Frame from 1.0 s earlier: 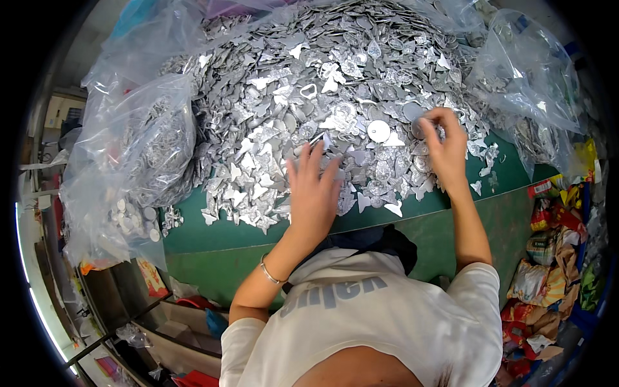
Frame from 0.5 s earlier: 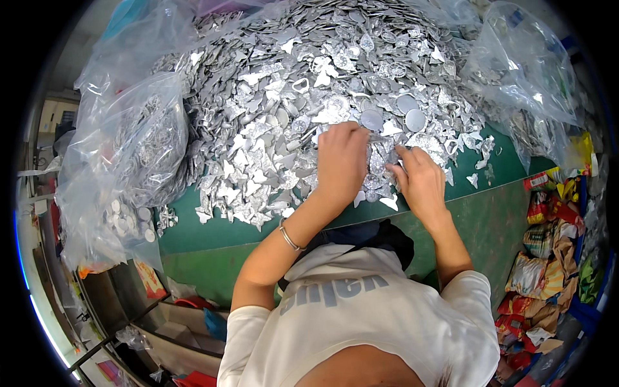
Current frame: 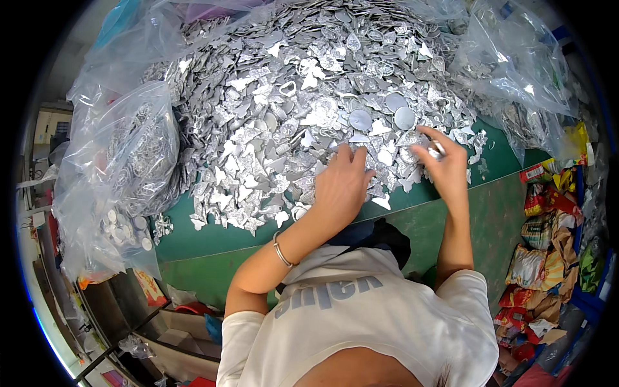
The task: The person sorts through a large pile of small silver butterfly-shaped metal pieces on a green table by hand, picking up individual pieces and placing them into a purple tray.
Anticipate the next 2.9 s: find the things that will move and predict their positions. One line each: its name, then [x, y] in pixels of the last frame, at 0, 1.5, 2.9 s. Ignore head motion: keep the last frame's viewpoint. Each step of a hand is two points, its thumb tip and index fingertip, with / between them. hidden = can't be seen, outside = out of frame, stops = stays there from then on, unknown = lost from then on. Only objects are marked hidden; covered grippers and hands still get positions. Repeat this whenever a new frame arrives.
small stack of silver metal discs: [436, 149] [433, 148] [448, 120]
few round silver metal pieces: hidden [359, 181] [380, 162]
embossed round silver disc: hidden [410, 154] [431, 122]
left hand: [371, 173]/[365, 151] [368, 163]/[373, 176] [388, 157]/[391, 139]
right hand: [414, 147]/[419, 130] [417, 145]/[431, 142] [428, 120]/[434, 117]

